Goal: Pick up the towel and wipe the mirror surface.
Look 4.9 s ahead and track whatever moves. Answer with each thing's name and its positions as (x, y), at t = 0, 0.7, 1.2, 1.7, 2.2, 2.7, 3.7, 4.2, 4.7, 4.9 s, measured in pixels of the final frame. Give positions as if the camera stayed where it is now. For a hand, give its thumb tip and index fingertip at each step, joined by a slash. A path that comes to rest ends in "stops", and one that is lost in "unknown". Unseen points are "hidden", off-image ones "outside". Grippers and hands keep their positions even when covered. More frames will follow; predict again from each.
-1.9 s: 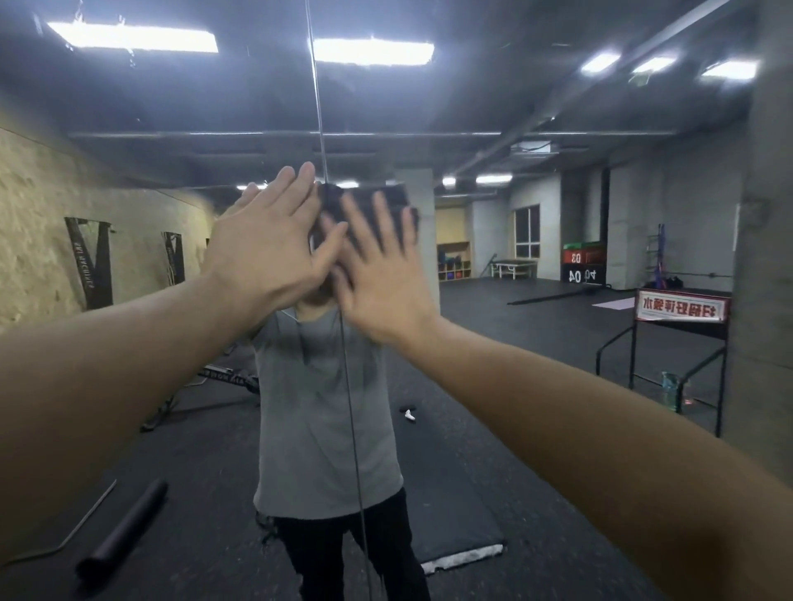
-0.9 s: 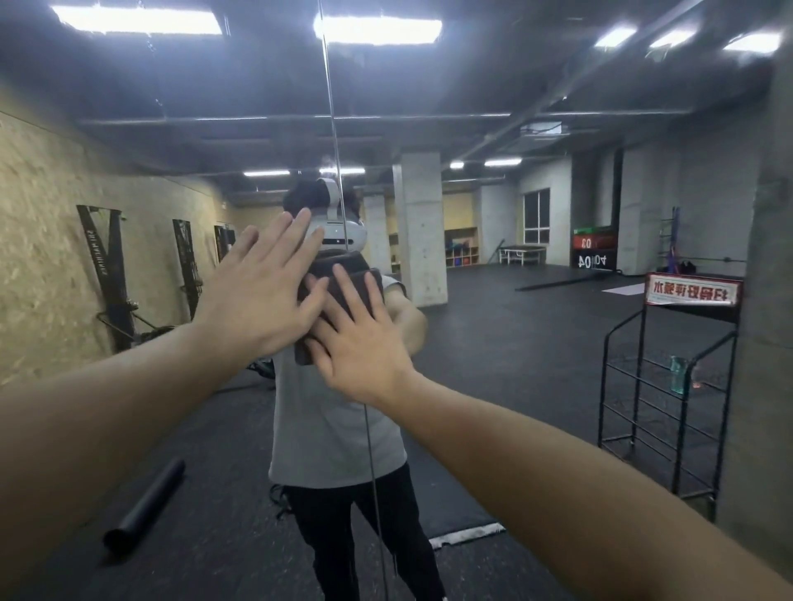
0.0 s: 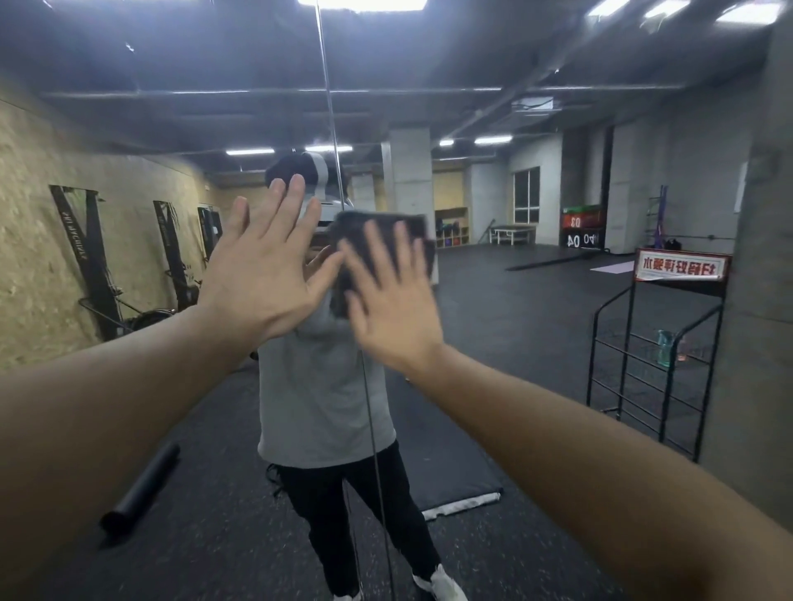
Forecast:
dark gray folded towel: (378, 254) (551, 239) (364, 254) (549, 261) (382, 349) (538, 311) (534, 339) (388, 421) (534, 373) (557, 369)
left hand: (339, 246)/(310, 191) (343, 248)/(310, 191) (345, 248)/(312, 191) (350, 299)/(341, 231) (339, 331)/(333, 278) (345, 332)/(334, 275) (355, 332)/(337, 273) (341, 430)/(341, 368) (342, 427)/(345, 368) (350, 426)/(346, 368)
right hand: (351, 288)/(352, 239) (540, 248)/(577, 219) (342, 292)/(329, 246) (537, 277)/(562, 241) (365, 382)/(361, 338) (521, 324)/(544, 290) (522, 354)/(534, 320) (365, 452)/(368, 409) (517, 384)/(537, 356) (548, 373)/(577, 358)

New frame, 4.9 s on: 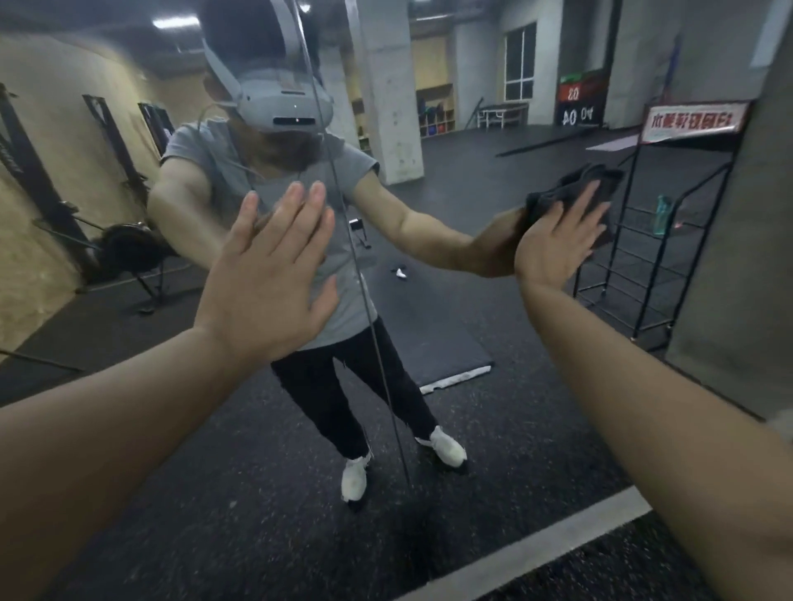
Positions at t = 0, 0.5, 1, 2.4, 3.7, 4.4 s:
dark gray folded towel: (572, 201) (386, 244) (518, 205) (389, 365) (531, 364) (409, 437)
left hand: (331, 270)/(318, 204) (326, 279)/(314, 210) (369, 356)/(347, 281) (374, 405)/(353, 356) (421, 432)/(399, 392) (386, 488)/(372, 436)
right hand: (563, 205)/(598, 185) (387, 283)/(362, 248) (497, 236)/(497, 191) (383, 410)/(362, 387) (517, 383)/(521, 350) (404, 467)/(391, 444)

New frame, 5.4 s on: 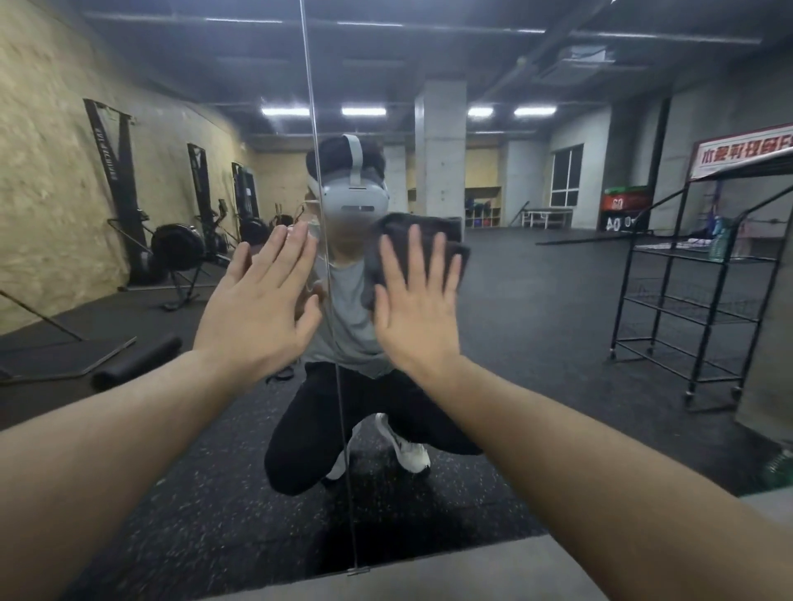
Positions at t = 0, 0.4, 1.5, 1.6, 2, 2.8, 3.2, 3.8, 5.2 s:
dark gray folded towel: (415, 254) (421, 295) (400, 369) (461, 375) (480, 392) (548, 433) (389, 475) (537, 479) (373, 525)
left hand: (317, 291)/(307, 233) (322, 292)/(306, 236) (326, 362)/(307, 304) (328, 366)/(310, 307) (322, 428)/(315, 370) (351, 480)/(340, 417) (343, 483)/(339, 420) (344, 517)/(335, 454) (342, 519)/(338, 456)
right hand: (378, 288)/(388, 236) (413, 336)/(400, 296) (395, 407)/(382, 372) (448, 405)/(443, 369) (451, 414)/(475, 376) (527, 452)/(548, 419) (371, 511)/(363, 472) (516, 496)/(535, 463) (385, 564)/(349, 547)

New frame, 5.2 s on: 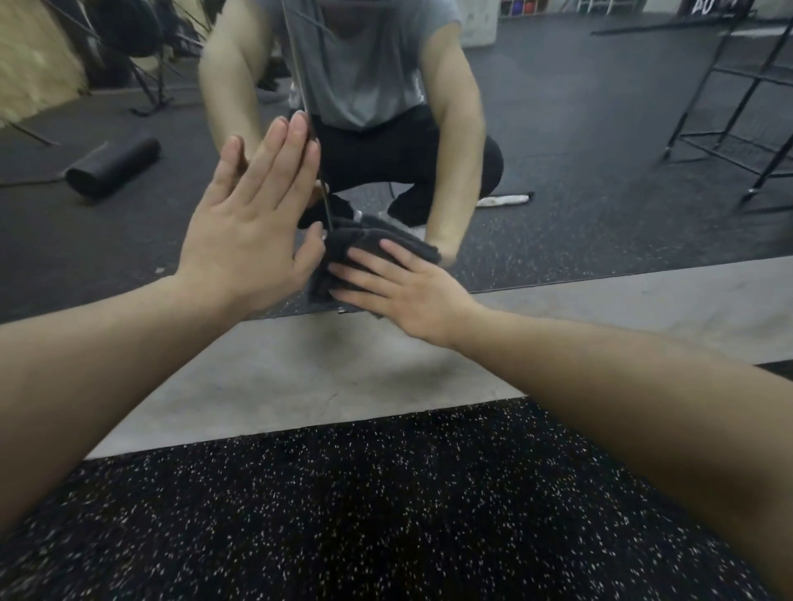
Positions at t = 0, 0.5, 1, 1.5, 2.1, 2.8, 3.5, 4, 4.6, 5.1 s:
dark gray folded towel: (368, 258) (463, 222) (383, 155) (366, 162) (321, 150) (256, 150) (200, 132) (166, 126) (236, 60) outside
left hand: (316, 221)/(303, 131) (303, 217)/(299, 133) (210, 202)/(203, 112) (146, 219)/(147, 136) outside outside outside outside outside outside
right hand: (383, 299)/(338, 279) (472, 261)/(434, 237) (378, 217)/(336, 177) (370, 221)/(320, 170) (317, 206)/(281, 151) (229, 164)/(268, 110) (177, 168)/(178, 110) (121, 153)/(130, 85) (199, 86)/(240, 21) outside

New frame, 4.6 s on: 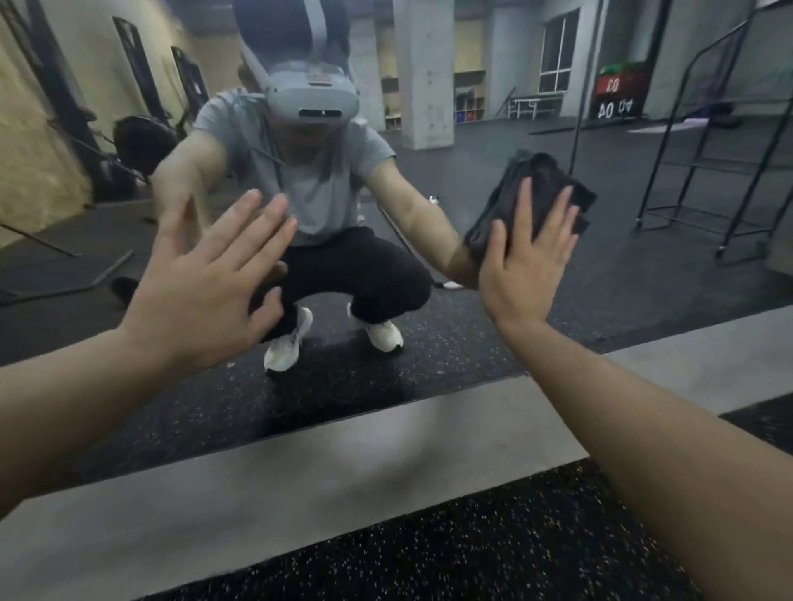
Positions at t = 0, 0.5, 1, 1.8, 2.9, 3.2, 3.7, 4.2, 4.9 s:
dark gray folded towel: (530, 204) (348, 234) (459, 217) (506, 270) (388, 319) (366, 346) (465, 342) (418, 365) (371, 336)
left hand: (275, 279)/(283, 209) (270, 262)/(277, 183) (266, 255)/(264, 176) (263, 281)/(263, 199) (288, 328)/(284, 254) (286, 327)/(284, 256) (304, 351)/(317, 295) (300, 355)/(315, 295) (280, 349)/(295, 287)
right hand: (500, 221)/(528, 182) (326, 275)/(316, 229) (423, 237)/(453, 196) (479, 273)/(515, 250) (352, 346)/(367, 305) (358, 381)/(346, 351) (440, 348)/(472, 326) (400, 398)/(398, 364) (339, 368)/(342, 328)

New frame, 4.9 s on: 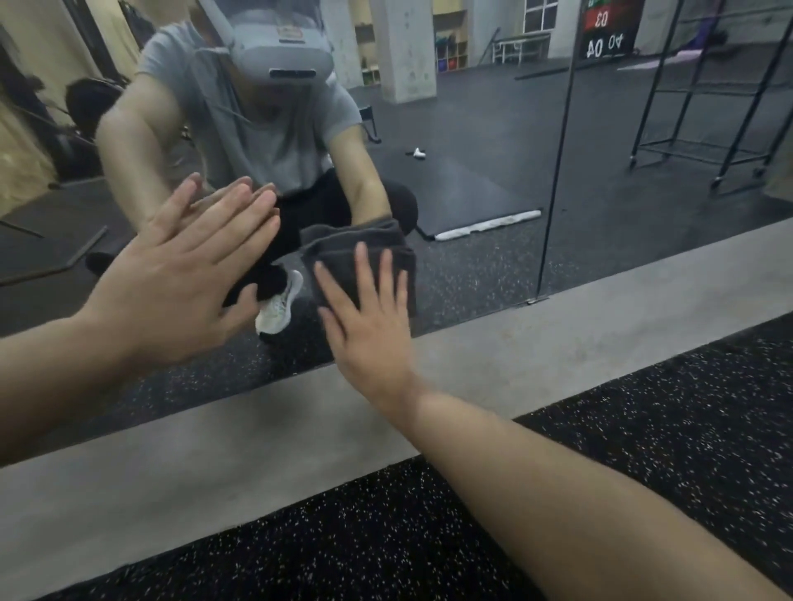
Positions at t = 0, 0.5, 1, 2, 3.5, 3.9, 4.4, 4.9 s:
dark gray folded towel: (359, 265) (530, 17) outside outside outside outside outside hidden
left hand: (256, 275)/(266, 205) (211, 67)/outside outside outside outside outside unknown
right hand: (327, 302)/(326, 257) (489, 37)/outside (248, 15)/outside outside outside outside outside unknown

